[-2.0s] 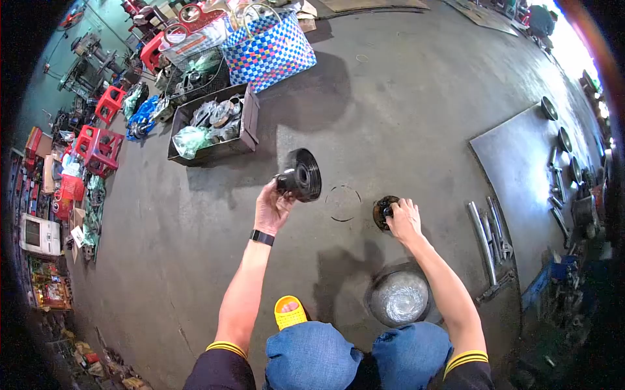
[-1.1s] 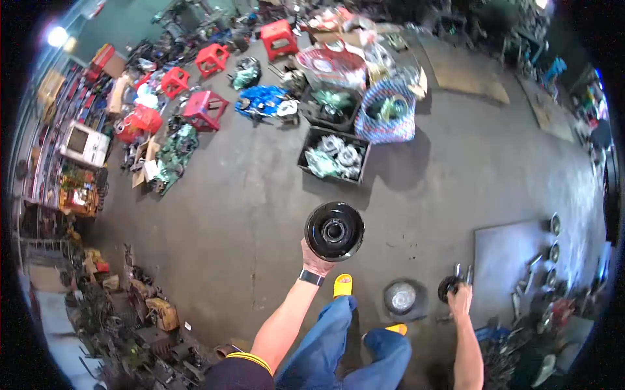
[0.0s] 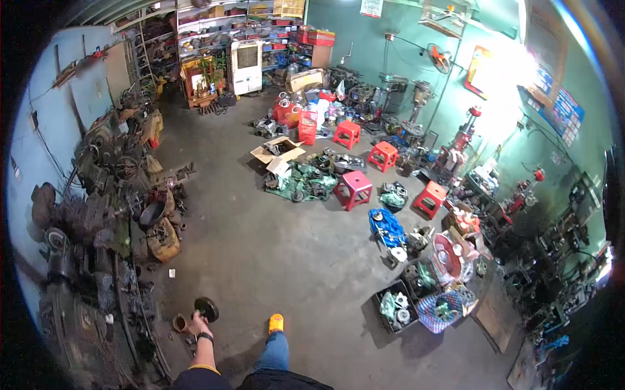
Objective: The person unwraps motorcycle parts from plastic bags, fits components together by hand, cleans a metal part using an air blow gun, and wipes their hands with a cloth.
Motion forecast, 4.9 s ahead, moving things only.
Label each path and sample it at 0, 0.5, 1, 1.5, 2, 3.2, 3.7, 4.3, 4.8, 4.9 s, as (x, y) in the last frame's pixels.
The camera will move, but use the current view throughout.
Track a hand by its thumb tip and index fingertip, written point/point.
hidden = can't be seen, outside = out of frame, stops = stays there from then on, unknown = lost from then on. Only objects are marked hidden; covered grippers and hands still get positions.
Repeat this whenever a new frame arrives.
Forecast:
black clutch drum with shaft: (256, 270) (197, 223) (271, 149) (295, 150) (297, 170) (308, 183) stops
small dark round clutch assembly: (407, 384) (397, 333) (376, 231) (339, 160) (307, 179) hidden hidden hidden hidden hidden
silver-rimmed metal drum with shaft: hidden hidden (297, 197) (297, 197) (297, 197) (297, 197) (297, 197) (299, 197) (295, 196) (298, 180)

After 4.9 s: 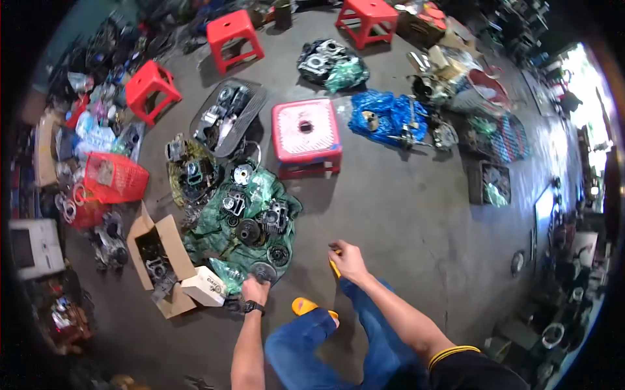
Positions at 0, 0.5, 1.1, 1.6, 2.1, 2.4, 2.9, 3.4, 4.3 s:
silver-rimmed metal drum with shaft: (262, 274) (344, 294) (506, 299) (577, 202) (595, 180) (598, 153) (589, 134) (594, 142) (596, 160)
left hand: (265, 281)/(255, 279) (231, 375)/(202, 363) (531, 309)/(534, 296) (588, 210)/(587, 202) (602, 182)/(602, 177) (603, 156)/(603, 151) (594, 135)/(594, 132) (598, 143)/(597, 141) (599, 161)/(599, 159)
right hand: (331, 251)/(332, 245) (486, 370)/(482, 368) outside (556, 309)/(555, 312) (556, 275)/(557, 276) (580, 227)/(580, 227) (582, 191)/(581, 192) (581, 192)/(581, 190) (587, 196)/(587, 196)

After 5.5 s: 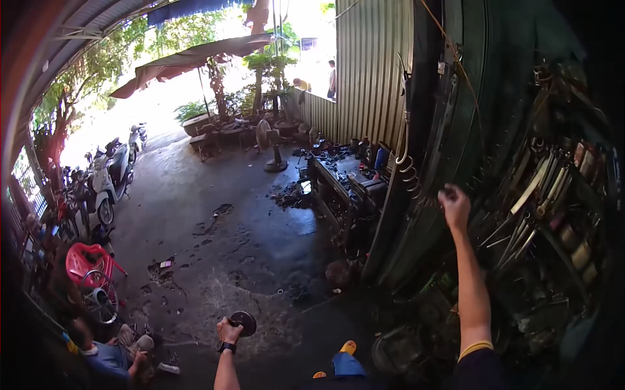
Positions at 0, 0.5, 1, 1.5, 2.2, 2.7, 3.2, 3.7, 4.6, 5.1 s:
silver-rimmed metal drum with shaft: (241, 324) (251, 292) (266, 244) (284, 224) (288, 230) (293, 231) (293, 233) (286, 229) (288, 235) (286, 238)
air blow gun with coiled hose: (406, 90) (405, 83) (343, 161) (304, 234) (301, 232) (305, 234) (310, 239) (299, 248) (298, 253) (303, 244)
left hand: (240, 326)/(231, 322) (250, 293)/(241, 291) (265, 244)/(258, 240) (282, 223)/(276, 221) (286, 232)/(282, 226) (290, 234)/(289, 227) (290, 233)/(287, 228) (285, 224)/(280, 228) (285, 228)/(281, 232) (285, 231)/(277, 235)
right hand: (443, 193)/(444, 188) (402, 94)/(414, 96) (344, 170)/(346, 168) (306, 248)/(313, 249) (303, 245)/(311, 245) (306, 246)/(314, 247) (311, 254)/(317, 255) (303, 259)/(308, 260) (302, 260)/(305, 262) (308, 254)/(313, 256)

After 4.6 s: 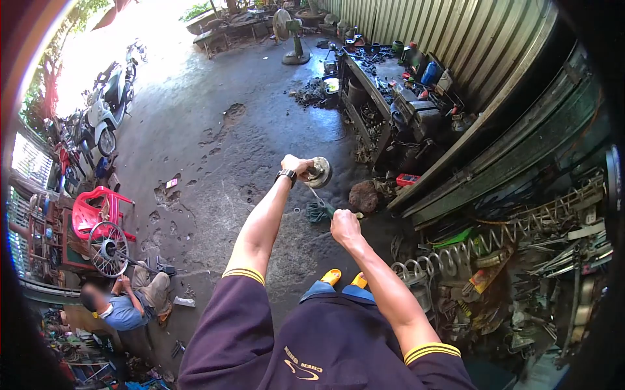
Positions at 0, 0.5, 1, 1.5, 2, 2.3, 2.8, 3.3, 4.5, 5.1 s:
silver-rimmed metal drum with shaft: (316, 173) (312, 174) (313, 178) (317, 178) (322, 176) (321, 176) (321, 182) (321, 185) (300, 172) (411, 232)
air blow gun with coiled hose: (330, 210) (339, 199) (341, 201) (345, 195) (348, 191) (346, 191) (341, 193) (352, 189) (543, 34) hidden
left hand: (312, 163)/(306, 167) (311, 165)/(300, 168) (309, 169)/(302, 173) (317, 173)/(307, 174) (319, 179)/(317, 168) (314, 182)/(319, 172) (313, 192)/(321, 183) (313, 192)/(318, 182) (284, 186)/(291, 177) (408, 212)/(425, 214)
right hand: (334, 218)/(338, 221) (344, 212)/(349, 215) (345, 215)/(351, 217) (353, 210)/(354, 211) (357, 207)/(356, 208) (355, 205)/(355, 207) (346, 207)/(352, 207) (357, 204)/(361, 197) (537, 51)/(547, 71) (365, 376)/(362, 376)

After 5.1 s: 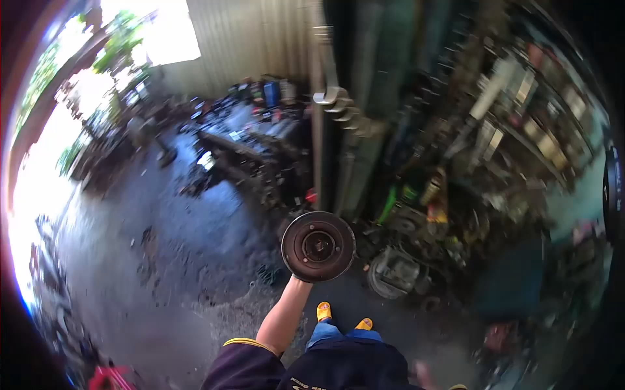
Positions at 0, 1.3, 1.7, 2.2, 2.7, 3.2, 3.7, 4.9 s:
right hand: (416, 358)/(414, 360) outside unknown

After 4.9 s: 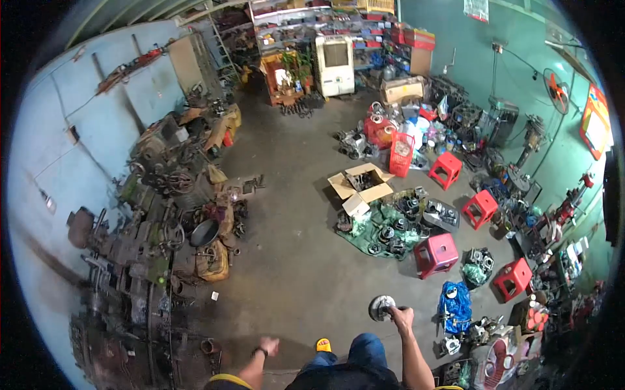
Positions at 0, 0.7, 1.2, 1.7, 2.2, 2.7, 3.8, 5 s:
silver-rimmed metal drum with shaft: (383, 308) (375, 261) (378, 249) (378, 249) (378, 249) (378, 249) hidden hidden
left hand: (278, 341)/(278, 344) (308, 331)/(308, 335) (323, 295)/(320, 295) (198, 298)/(214, 288) (179, 309)/(189, 302) (191, 253)/(199, 252) (203, 186)/(207, 190) outside
right hand: (392, 308)/(393, 312) (375, 259)/(379, 261) (359, 272)/(363, 268) (292, 226)/(285, 241) (257, 243)/(258, 247) (347, 269)/(346, 273) (270, 155)/(273, 159) (193, 311)/(194, 310)

